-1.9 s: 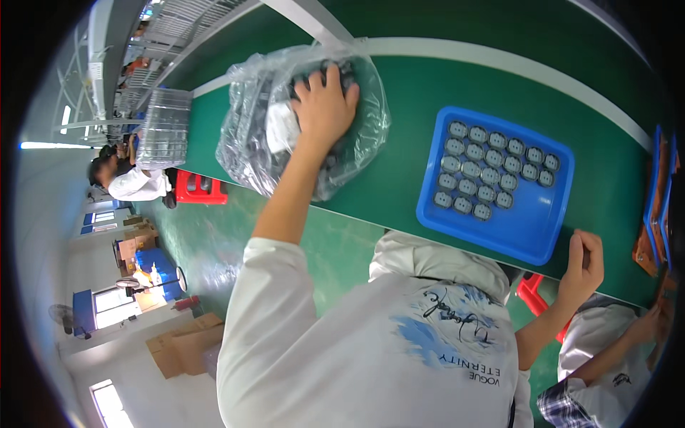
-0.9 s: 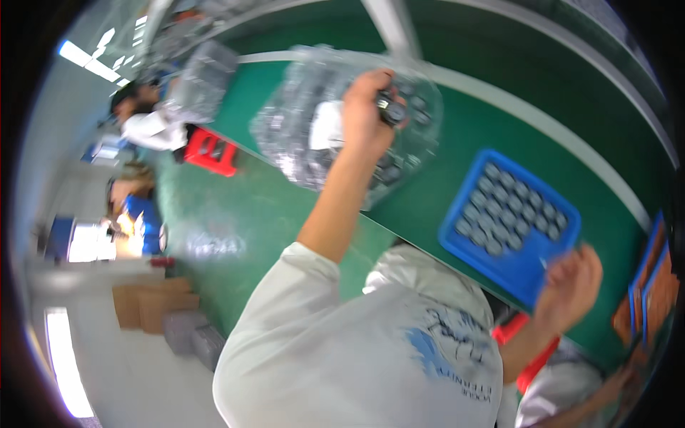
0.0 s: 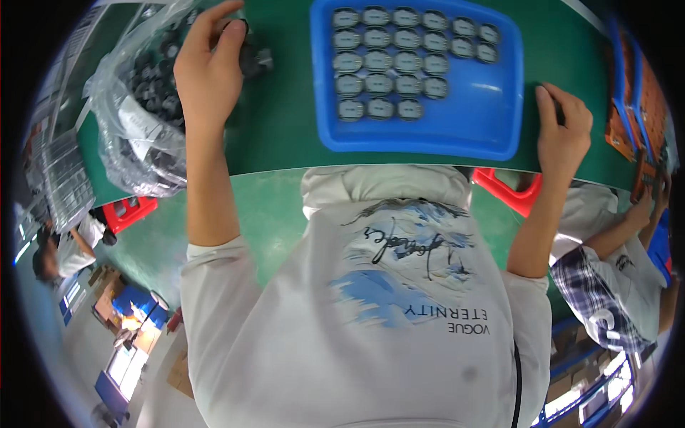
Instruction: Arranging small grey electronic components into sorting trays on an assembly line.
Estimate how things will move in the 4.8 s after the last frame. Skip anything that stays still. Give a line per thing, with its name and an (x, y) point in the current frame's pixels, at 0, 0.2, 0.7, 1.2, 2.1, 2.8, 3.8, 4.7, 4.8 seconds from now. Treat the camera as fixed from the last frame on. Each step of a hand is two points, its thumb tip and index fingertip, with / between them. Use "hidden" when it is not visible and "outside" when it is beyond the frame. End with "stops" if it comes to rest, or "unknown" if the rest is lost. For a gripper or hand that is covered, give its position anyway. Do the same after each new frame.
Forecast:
grey oval component: hidden hidden (292, 117) (287, 116) (468, 77) (463, 78) hidden (485, 73) (483, 72)
grey oval component: hidden (552, 102) (552, 117) (547, 117) (498, 92) (499, 84) (483, 68) (504, 101) (504, 101)
left hand: (238, 28)/(236, 13) (182, 34)/(171, 22) (285, 115)/(278, 105) (286, 131)/(282, 119) (463, 87)/(472, 76) (449, 74)/(467, 62) (450, 77)/(450, 59) (480, 73)/(480, 66) (489, 79)/(489, 71)
right hand: (540, 91)/(545, 86) (557, 99)/(562, 84) (549, 129)/(558, 99) (549, 130)/(555, 119) (512, 112)/(518, 102) (505, 106)/(513, 95) (486, 78)/(498, 67) (493, 100)/(499, 82) (484, 105)/(493, 82)

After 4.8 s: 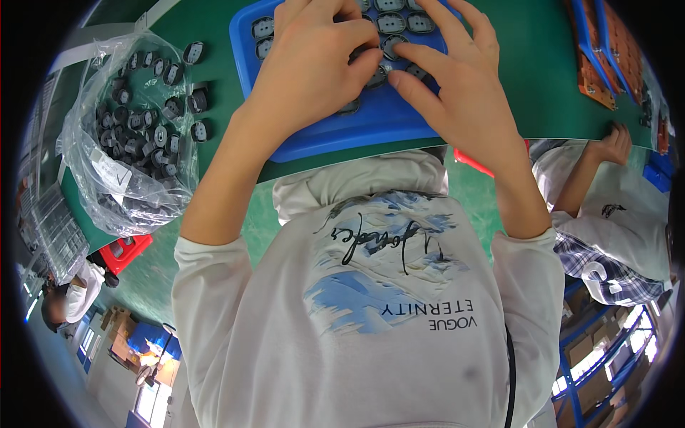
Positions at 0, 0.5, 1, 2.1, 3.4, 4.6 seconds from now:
grey oval component: (395, 47) (384, 45) (381, 47) stops
left hand: (392, 53)/(389, 44) (363, 54)/(359, 45) (351, 70)/(358, 47) (348, 64)/(357, 51) (344, 75)/(343, 63) (357, 62)/(355, 54)
right hand: (403, 80)/(410, 54) (357, 92)/(393, 47) (378, 91)/(393, 47) (403, 95)/(417, 67) (392, 69)/(384, 52) (390, 70)/(383, 54)

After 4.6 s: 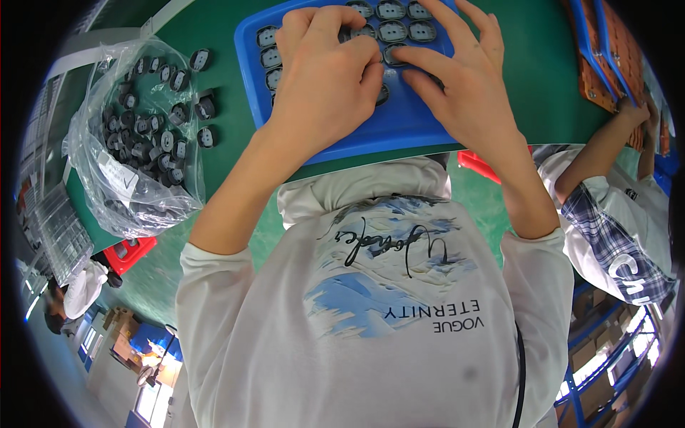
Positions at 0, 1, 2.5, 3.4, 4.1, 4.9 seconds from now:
grey oval component: hidden (439, 83) (425, 54) hidden (421, 52) (421, 52)
grey oval component: (207, 105) (207, 105) (207, 105) (207, 105) (202, 118) (219, 123)
grey oval component: (200, 60) (200, 60) (200, 60) (200, 60) (340, 29) (487, 51)
left hand: (374, 67)/(372, 59) (357, 25)/(356, 12) (391, 71)/(392, 60) (227, 122)/(209, 102) (225, 115)/(212, 107) (237, 127)/(241, 100)
right hand: (409, 77)/(402, 61) (460, 89)/(469, 75) (439, 74)/(435, 61) (335, 52)/(307, 18) (174, 15)/(170, 17) (488, 55)/(486, 42)

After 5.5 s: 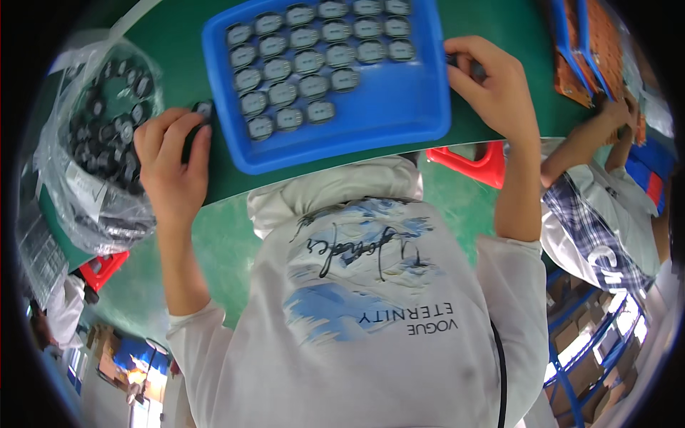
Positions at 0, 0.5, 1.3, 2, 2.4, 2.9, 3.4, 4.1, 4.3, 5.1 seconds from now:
grey oval component: (202, 111) (199, 111) (398, 84) (393, 79) stops
grey oval component: (453, 60) (479, 59) (435, 77) (415, 80) (420, 78) stops
grey oval component: (181, 141) (181, 141) (181, 141) (181, 141) (181, 141) (181, 141) (185, 121) (191, 123) (189, 127) (375, 102)
left hand: (202, 128)/(199, 114) (205, 121)/(200, 105) (376, 93)/(388, 77) (401, 89)/(400, 80) (381, 93)/(383, 80) (311, 74)/(316, 50) (191, 130)/(180, 110) (194, 137)/(191, 110) (195, 126)/(188, 114) (362, 114)/(368, 108)
right hand: (450, 65)/(449, 50) (485, 74)/(488, 62) (451, 93)/(450, 81) (430, 93)/(438, 97) (435, 92)/(441, 91) (453, 70)/(461, 66) (463, 53)/(471, 24) (477, 74)/(480, 51) (474, 78)/(481, 47) (488, 87)/(493, 78)

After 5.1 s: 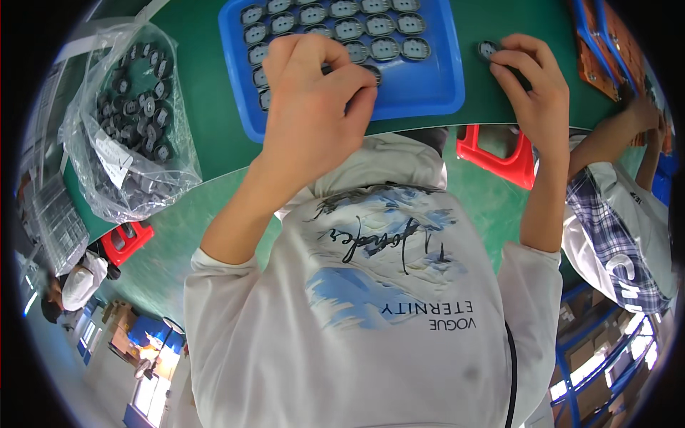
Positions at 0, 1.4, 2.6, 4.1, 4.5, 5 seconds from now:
blue plastic tray: (342, 51) (342, 51) (342, 51) (338, 54) (336, 29) outside
grey oval component: (380, 26) (380, 26) (380, 26) (380, 26) (375, 10) outside
grey oval component: (411, 24) (411, 24) (411, 24) (411, 24) (407, 8) hidden
grey oval component: (384, 49) (384, 49) (384, 49) (384, 49) (380, 32) outside
grey oval component: (416, 49) (416, 49) (416, 49) (416, 49) (411, 31) outside
grey oval component: (370, 76) (360, 75) (360, 75) (360, 75) (353, 57) outside
grey oval component: (488, 50) (391, 71) (391, 71) (391, 71) (386, 56) outside
grey oval component: hidden hidden (492, 64) (421, 74) (419, 63) outside
left hand: (364, 91)/(368, 85) (155, 108)/(148, 101) (204, 72)/(206, 66) (227, 93)/(222, 81) (203, 60)/(205, 30) unknown
right hand: (497, 67)/(501, 57) (516, 47)/(515, 36) (491, 73)/(502, 48) (452, 70)/(452, 46) (448, 37)/(446, 17) outside

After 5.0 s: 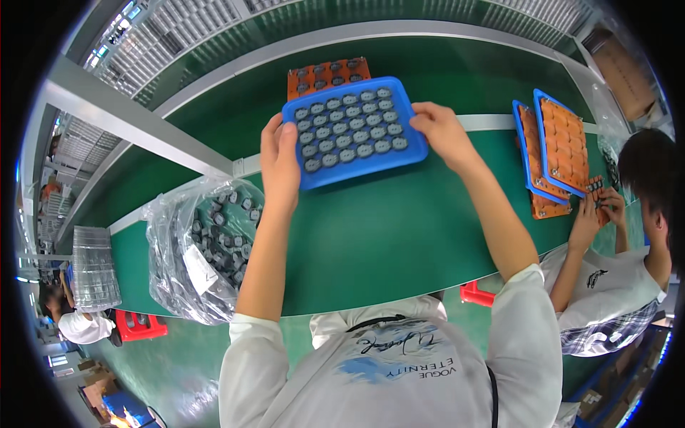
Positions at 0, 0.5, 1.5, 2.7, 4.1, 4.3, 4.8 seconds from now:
blue plastic tray: (353, 132) (410, 73) (399, 72) stops
orange fixture plate: (564, 144) (564, 144) (564, 138) (466, 173) (384, 206) stops
left hand: (286, 122)/(282, 115) (370, 38)/(372, 46) (403, 229)/(401, 208) (250, 241)/(239, 227) (228, 225)/(213, 213) (232, 222)/(219, 214) (223, 221)/(218, 211)
right hand: (410, 120)/(405, 110) (445, 64)/(449, 67) (574, 99)/(587, 118) (439, 104)/(444, 100) (254, 231)/(250, 217) (252, 231)/(248, 218) (251, 225)/(252, 219)

